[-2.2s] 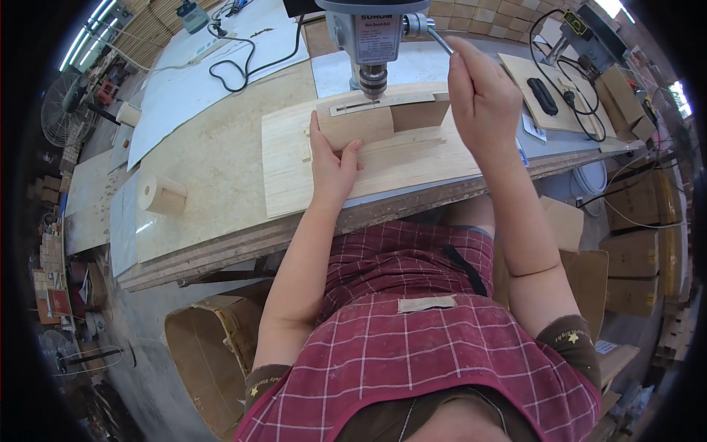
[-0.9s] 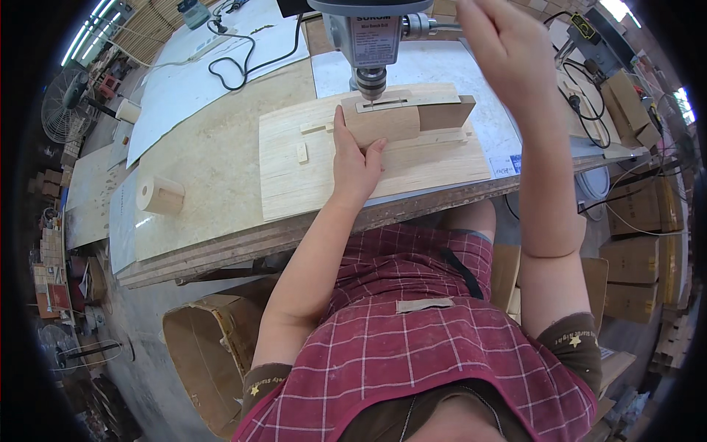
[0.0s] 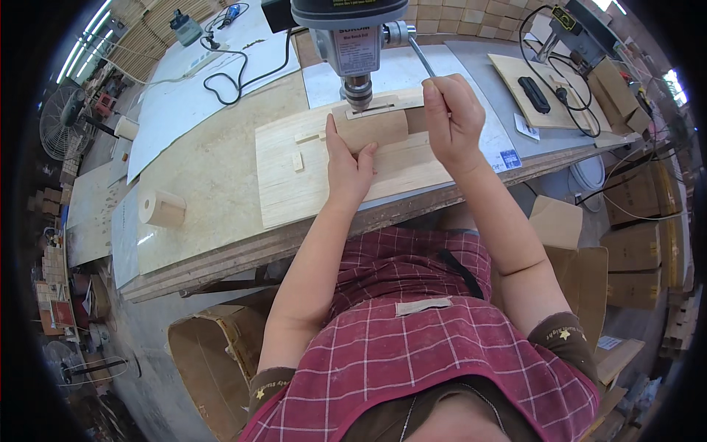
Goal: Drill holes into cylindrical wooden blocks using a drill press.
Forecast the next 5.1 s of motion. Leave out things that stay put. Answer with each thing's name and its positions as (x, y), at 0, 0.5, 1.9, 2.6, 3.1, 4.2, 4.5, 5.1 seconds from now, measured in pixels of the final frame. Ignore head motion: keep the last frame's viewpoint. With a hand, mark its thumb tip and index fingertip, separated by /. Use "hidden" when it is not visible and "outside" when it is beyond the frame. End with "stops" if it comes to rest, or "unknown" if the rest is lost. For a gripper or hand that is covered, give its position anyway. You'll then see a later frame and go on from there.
cylindrical wooden block: (371, 127) (372, 127) (348, 184) (361, 130) (349, 134) (346, 132) (346, 132) (367, 128)
slotted wooden drilling jig: (418, 118) (428, 117) (414, 164) (414, 118) (406, 121) (405, 120) (403, 121) (423, 117)
drill press feed lever with red knob: (424, 62) (415, 1) hidden hidden (430, 12) (429, 54) (425, 58) (417, 16)
left hand: (372, 145)/(327, 117) (369, 151)/(328, 120) (294, 173)/(305, 162) (358, 151)/(320, 120) (349, 156)/(307, 123) (347, 154)/(305, 123) (346, 155)/(304, 124) (366, 148)/(322, 117)
right hand: (428, 81)/(429, 85) outside (427, 159)/(427, 140) (419, 117)/(424, 98) (436, 21)/(435, 10) (433, 68)/(431, 55) (431, 80)/(429, 63) outside

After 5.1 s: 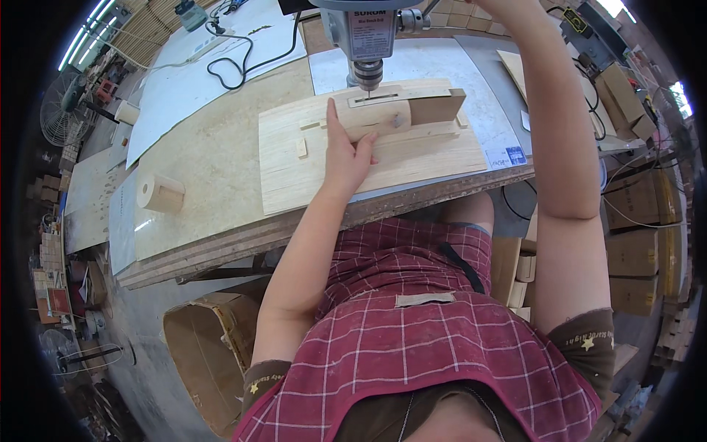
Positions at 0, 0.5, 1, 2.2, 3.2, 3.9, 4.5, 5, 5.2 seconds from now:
cylindrical wooden block: (373, 116) (378, 116) (378, 114) (379, 114) (269, 157) (199, 166) (168, 172) stops
slotted wooden drilling jig: (431, 108) (435, 108) (425, 109) (434, 107) (432, 141) (422, 129) (441, 132) stops
drill press feed lever with red knob: (432, 6) (440, 29) (438, 49) hidden outside stops
left hand: (371, 137)/(328, 103) (378, 136)/(333, 101) (377, 136)/(334, 102) (368, 141)/(331, 95) (232, 164)/(252, 158) (200, 166)/(185, 146) (168, 154)/(151, 143) (255, 167)/(233, 149) (265, 168)/(245, 149)
right hand: outside (454, 22)/(458, 33) (438, 74)/(439, 73) (440, 106)/(440, 92) (462, 133)/(460, 118) (454, 123)/(453, 107) (466, 161)/(491, 117) (555, 269)/(557, 268) (513, 307)/(515, 307)

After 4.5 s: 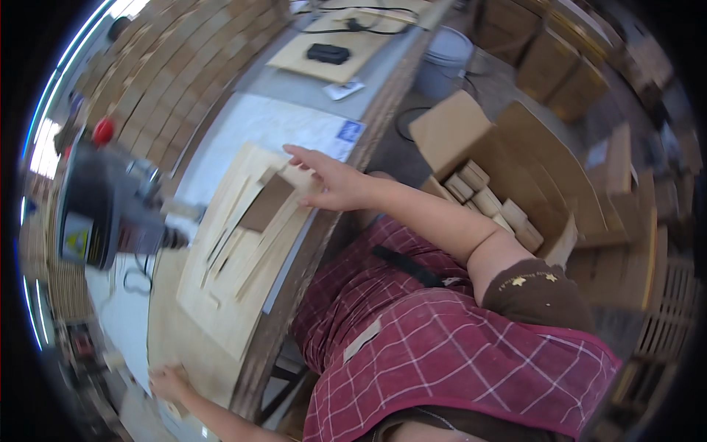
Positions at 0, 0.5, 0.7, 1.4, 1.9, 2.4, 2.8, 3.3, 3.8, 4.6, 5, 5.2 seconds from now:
cylindrical wooden block: hidden hidden hidden hidden hidden hidden (473, 190) (497, 151) (287, 292) (226, 308) (238, 291) (246, 262)
left hand: (162, 368)/(147, 371) (205, 339)/(185, 340) (209, 336)/(189, 336) (189, 337)/(165, 336) (213, 403)/(204, 409) (199, 372)/(186, 373) (207, 365)/(189, 366) (227, 324)/(201, 319) (318, 332)/(254, 324) (223, 325)/(199, 322) (217, 300)/(211, 300) (231, 275)/(217, 271)
right hand: (305, 202)/(286, 149) (495, 161)/(496, 158) (496, 218)/(498, 215) (480, 202)/(482, 193) (462, 188)/(460, 179) (460, 182)/(458, 180) (465, 198)/(462, 187) (509, 164)/(515, 157) (319, 258)/(307, 250) (269, 199)/(250, 183) (273, 198)/(259, 186) (274, 201)/(259, 188)

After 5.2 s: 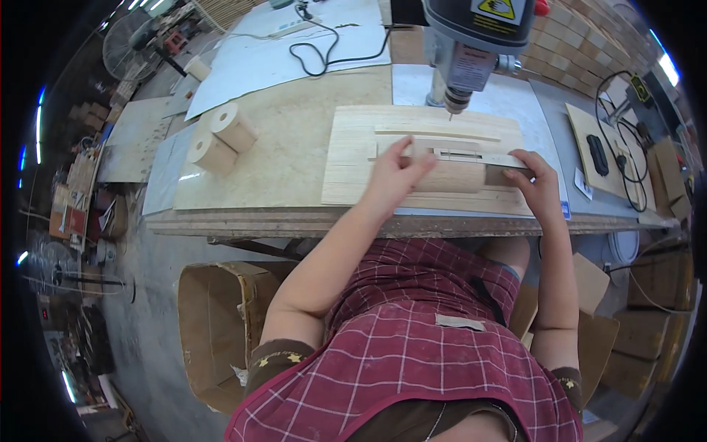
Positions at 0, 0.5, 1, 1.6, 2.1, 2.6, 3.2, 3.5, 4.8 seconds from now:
cylindrical wooden block: (447, 171) (448, 167) (445, 149) (436, 139) (429, 141) (427, 140) (418, 140) (415, 140) (448, 142)
slotted wooden drilling jig: (500, 175) (500, 175) (498, 160) (492, 147) (484, 146) (482, 145) (467, 145) (457, 143) (501, 148)
drill press feed lever with red knob: (530, 28) (530, 28) hidden hidden hidden (527, 43) (515, 74) (507, 82) (524, 42)
left hand: (436, 162)/(410, 141) (437, 191)/(411, 140) (439, 170)/(405, 123) (428, 161)/(394, 115) (427, 162)/(393, 117) (422, 161)/(388, 116) (414, 161)/(386, 116) (414, 160)/(385, 116) (444, 161)/(410, 117)
right hand: (508, 174)/(512, 156) (515, 180)/(528, 157) (506, 164)/(520, 147) (498, 152)/(510, 128) (584, 10)/(575, 14) outside/(531, 2) (533, 89)/(536, 98) (522, 113)/(522, 103) outside/(536, 9)

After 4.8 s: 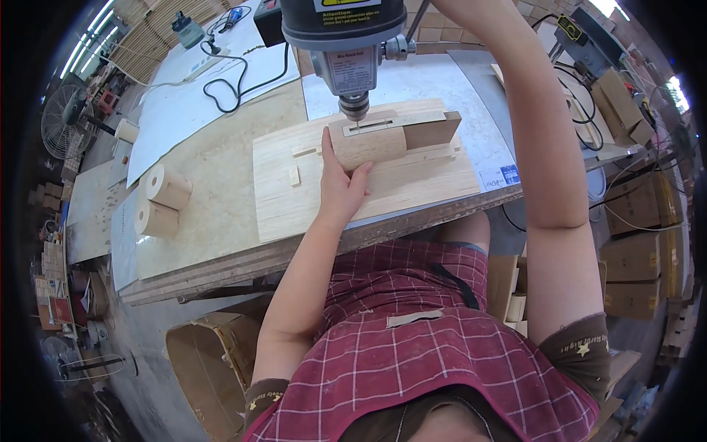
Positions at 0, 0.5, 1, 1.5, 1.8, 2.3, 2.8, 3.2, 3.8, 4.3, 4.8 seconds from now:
cylindrical wooden block: (368, 144) (365, 144) (364, 144) (367, 144) (368, 143) (368, 145) (280, 191) (318, 203) (370, 148) (347, 149) (345, 149)
slotted wooden drilling jig: (426, 133) (416, 134) (403, 135) (427, 133) (428, 132) (423, 136) (432, 162) (416, 175) (424, 143) (400, 137) (404, 137)
drill press feed lever with red knob: (420, 17) (418, 49) (417, 79) (425, 45) (410, 19) (414, 18) hidden hidden hidden hidden (433, 15)
left hand: (369, 165)/(323, 131) (366, 165)/(322, 130) (365, 165)/(320, 131) (367, 165)/(322, 131) (366, 168)/(322, 130) (354, 175)/(320, 131) (260, 195)/(242, 174) (289, 183)/(284, 174) (357, 165)/(325, 128) (347, 169)/(305, 136) (343, 169)/(302, 136)
right hand: outside (429, 51)/(442, 68) (418, 107)/(421, 107) (435, 16)/(445, 28) outside (433, 141)/(433, 119) (461, 154)/(457, 135) (443, 168)/(442, 148) (434, 139)/(438, 122) (411, 132)/(417, 115) outside

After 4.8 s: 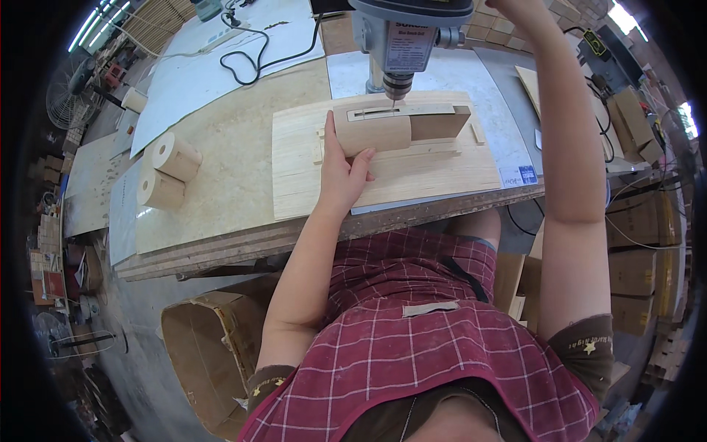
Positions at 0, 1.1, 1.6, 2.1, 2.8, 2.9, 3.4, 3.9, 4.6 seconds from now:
cylindrical wooden block: (372, 130) (372, 129) (371, 129) (398, 126) (397, 126) (396, 126) (398, 126) (398, 126) (393, 141)
slotted wooden drilling jig: (433, 125) (433, 125) (434, 125) (456, 124) (449, 124) (445, 124) (447, 124) (457, 124) (453, 138)
drill press feed lever with red knob: (472, 11) (464, 60) (470, 55) (471, 19) (465, 62) (462, 68) (463, 67) (461, 15) hidden
left hand: (368, 151)/(328, 113) (369, 151)/(329, 113) (370, 152)/(328, 114) (392, 148)/(354, 107) (393, 147)/(351, 108) (393, 147)/(352, 109) (394, 147)/(354, 108) (390, 149)/(352, 107) (373, 169)/(343, 115)
right hand: outside (471, 94)/(468, 82) (484, 75)/(482, 74) outside (473, 88)/(473, 92) (466, 98)/(466, 99) (464, 100)/(465, 102) outside (464, 133)/(464, 117)

